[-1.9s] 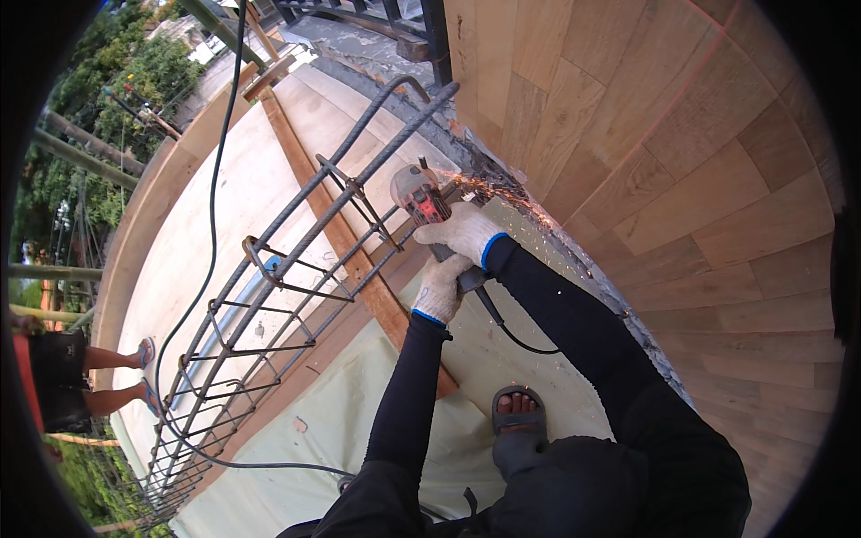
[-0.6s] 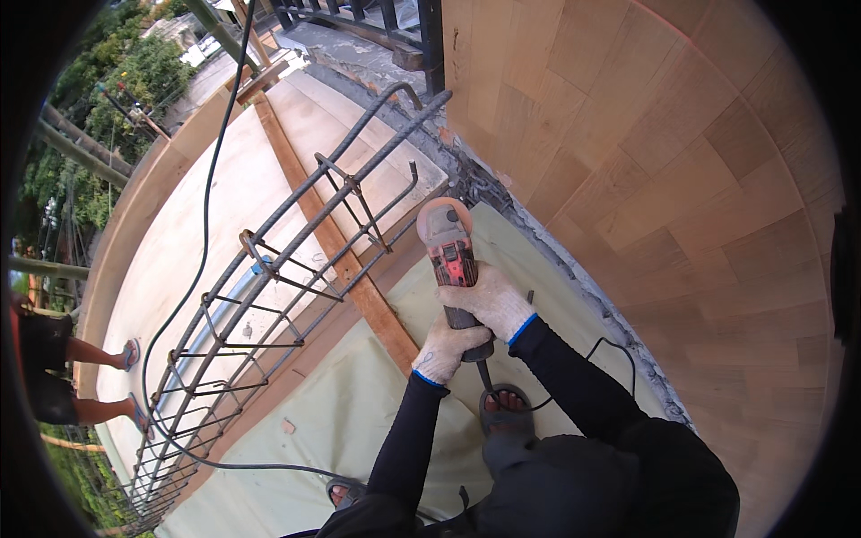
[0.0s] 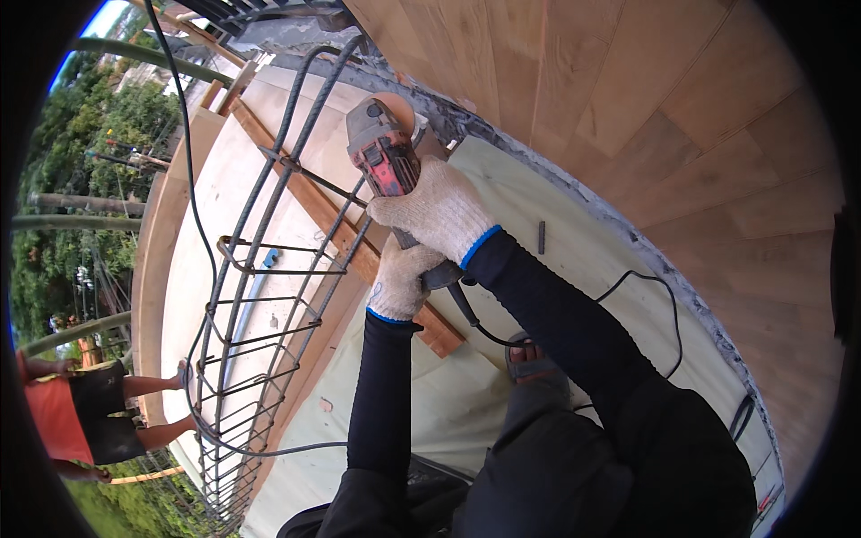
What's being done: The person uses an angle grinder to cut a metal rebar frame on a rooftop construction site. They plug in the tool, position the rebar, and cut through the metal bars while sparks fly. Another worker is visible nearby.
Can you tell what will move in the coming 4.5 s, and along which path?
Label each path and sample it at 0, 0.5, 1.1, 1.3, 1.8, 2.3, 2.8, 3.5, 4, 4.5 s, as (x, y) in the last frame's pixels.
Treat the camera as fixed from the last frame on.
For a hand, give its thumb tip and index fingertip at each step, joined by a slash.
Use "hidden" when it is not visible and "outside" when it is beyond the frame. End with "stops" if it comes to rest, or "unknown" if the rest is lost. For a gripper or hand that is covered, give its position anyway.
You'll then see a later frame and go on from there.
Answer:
red and gray angle grinder: (394, 175) (443, 217) (424, 213) (410, 227) (451, 206) (435, 163) (421, 138) (422, 133) stops
left hand: (440, 248)/(436, 213) (487, 287)/(472, 261) (484, 302)/(467, 288) (469, 313)/(453, 301) (504, 296)/(492, 275) (464, 253)/(441, 196) (457, 224)/(429, 172) (458, 223)/(430, 166) stops
right hand: (378, 208)/(405, 192) (419, 253)/(432, 224) (413, 248)/(416, 240) (389, 258)/(393, 245) (430, 248)/(439, 226) (405, 209)/(419, 173) (391, 188)/(398, 149) (393, 189)/(396, 146) stops

